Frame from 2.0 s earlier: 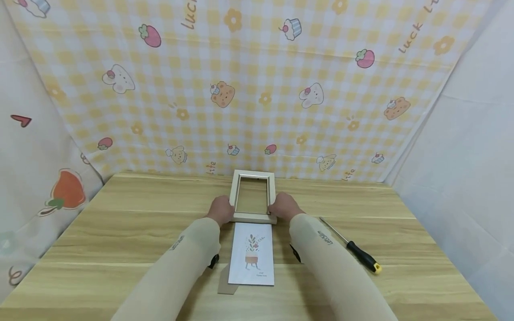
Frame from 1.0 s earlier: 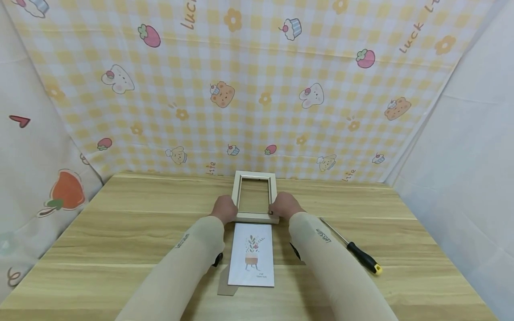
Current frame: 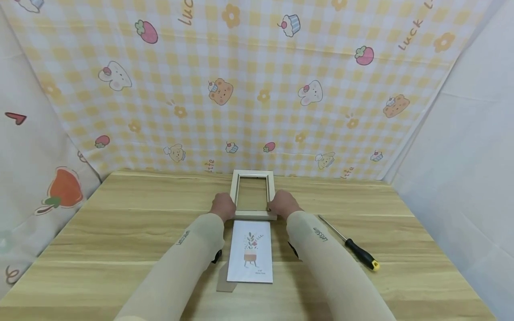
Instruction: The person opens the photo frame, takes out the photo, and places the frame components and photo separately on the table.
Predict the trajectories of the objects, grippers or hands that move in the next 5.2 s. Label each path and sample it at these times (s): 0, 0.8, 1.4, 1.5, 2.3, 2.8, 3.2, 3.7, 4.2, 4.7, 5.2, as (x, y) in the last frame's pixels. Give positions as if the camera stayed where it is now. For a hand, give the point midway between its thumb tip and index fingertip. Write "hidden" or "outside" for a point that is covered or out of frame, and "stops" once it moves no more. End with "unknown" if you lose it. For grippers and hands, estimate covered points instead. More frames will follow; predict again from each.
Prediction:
left hand: (226, 209) (225, 211) (218, 226) (217, 230) (225, 255) (230, 260) (231, 262) (231, 262) (231, 261) (230, 261) (224, 258)
right hand: (270, 208) (275, 210) (280, 221) (280, 225) (273, 257) (270, 261) (271, 262) (272, 260) (272, 261) (269, 257) (263, 256)

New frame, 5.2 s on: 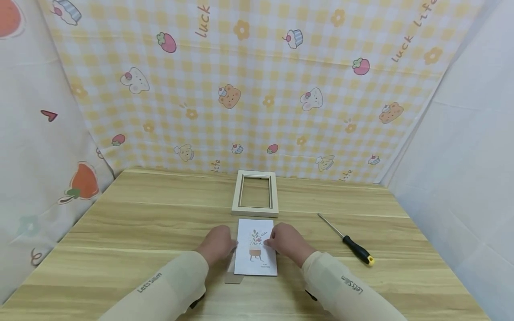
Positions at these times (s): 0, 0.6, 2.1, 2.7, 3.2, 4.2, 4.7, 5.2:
clear plastic pane: (251, 244) (238, 243) (213, 237) (210, 239) (210, 242) (214, 251) hidden hidden
left hand: (230, 247) (218, 245) (187, 244) (184, 246) (185, 246) (209, 242) (223, 245) (234, 250)
right hand: (266, 247) (256, 246) (228, 246) (224, 247) (224, 246) (239, 235) (260, 234) (270, 241)

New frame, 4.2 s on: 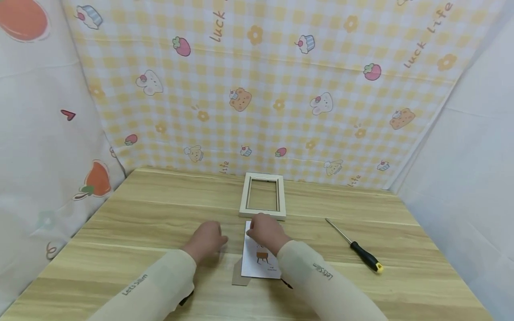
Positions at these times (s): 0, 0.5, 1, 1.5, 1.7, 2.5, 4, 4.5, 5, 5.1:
white photo with plant illustration: (259, 252) (259, 252) (259, 252) (273, 249) (274, 248) (273, 247) (274, 244) (277, 242) stops
left hand: (218, 242) (231, 245) (242, 250) (244, 255) (245, 256) (246, 254) (244, 252) stops
right hand: (247, 236) (268, 236) (277, 243) (280, 252) (280, 253) (278, 255) (279, 252) (280, 251) stops

